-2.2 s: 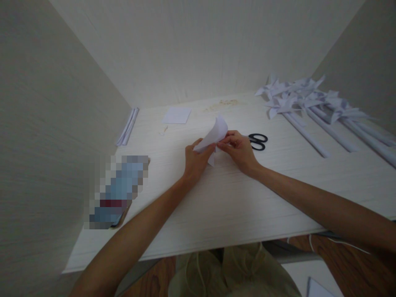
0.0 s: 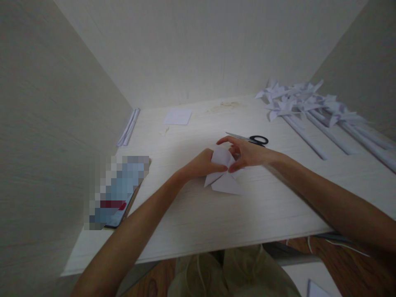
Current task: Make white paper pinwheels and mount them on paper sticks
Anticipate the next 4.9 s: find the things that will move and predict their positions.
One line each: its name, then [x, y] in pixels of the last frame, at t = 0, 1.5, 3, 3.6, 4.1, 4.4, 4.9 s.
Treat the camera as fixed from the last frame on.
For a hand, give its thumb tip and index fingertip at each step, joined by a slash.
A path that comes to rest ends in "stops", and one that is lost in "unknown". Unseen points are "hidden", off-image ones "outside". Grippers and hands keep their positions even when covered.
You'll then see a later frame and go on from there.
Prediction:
white paper pinwheel head: [223, 169] [211, 143] [215, 143] [216, 144] [221, 160] [222, 166] [222, 171]
left hand: [225, 169]/[224, 169] [210, 141]/[207, 142] [216, 146]/[215, 147] [219, 148]/[216, 149] [221, 153]/[220, 160] [226, 162]/[222, 165] [224, 168]/[218, 171]
right hand: [230, 173]/[216, 145] [220, 162]/[216, 166] [222, 146]/[223, 146] [221, 151]/[228, 131] [229, 165]/[220, 140] [228, 168]/[217, 142] [227, 170]/[214, 146]

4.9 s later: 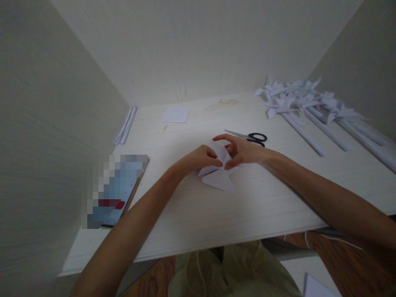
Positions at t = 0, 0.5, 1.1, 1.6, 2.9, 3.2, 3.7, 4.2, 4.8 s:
white paper pinwheel head: [221, 169] [220, 162] [210, 143] [211, 142] [212, 139] [213, 139] [214, 140] [214, 141] [190, 139]
left hand: [222, 166]/[217, 168] [220, 160]/[212, 163] [208, 141]/[206, 148] [209, 141]/[204, 149] [213, 144]/[210, 155] [214, 145]/[213, 155] [216, 146]/[215, 155] [216, 147]/[213, 157] [188, 141]/[189, 141]
right hand: [226, 168]/[212, 144] [223, 161]/[217, 137] [220, 161]/[220, 163] [219, 161]/[215, 164] [219, 144]/[218, 144] [220, 143]/[220, 143] [220, 144]/[220, 144] [220, 146]/[220, 146] [182, 118]/[181, 119]

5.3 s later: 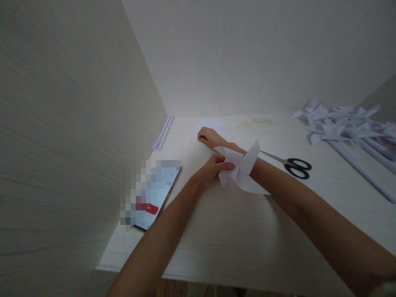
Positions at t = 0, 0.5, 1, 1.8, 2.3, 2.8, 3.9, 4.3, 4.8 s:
white paper pinwheel head: [241, 167] [240, 155] [238, 151] [241, 155] stops
wooden toothpick: [211, 144] [226, 150] [248, 159] [246, 160] [247, 159] stops
left hand: [235, 168]/[236, 164] [236, 156]/[233, 160] [236, 157]/[234, 166] [238, 159]/[234, 168] stops
right hand: [199, 139]/[198, 142] [251, 144]/[249, 144] [253, 160]/[250, 160] [250, 163]/[246, 167] [253, 160]/[249, 164] stops

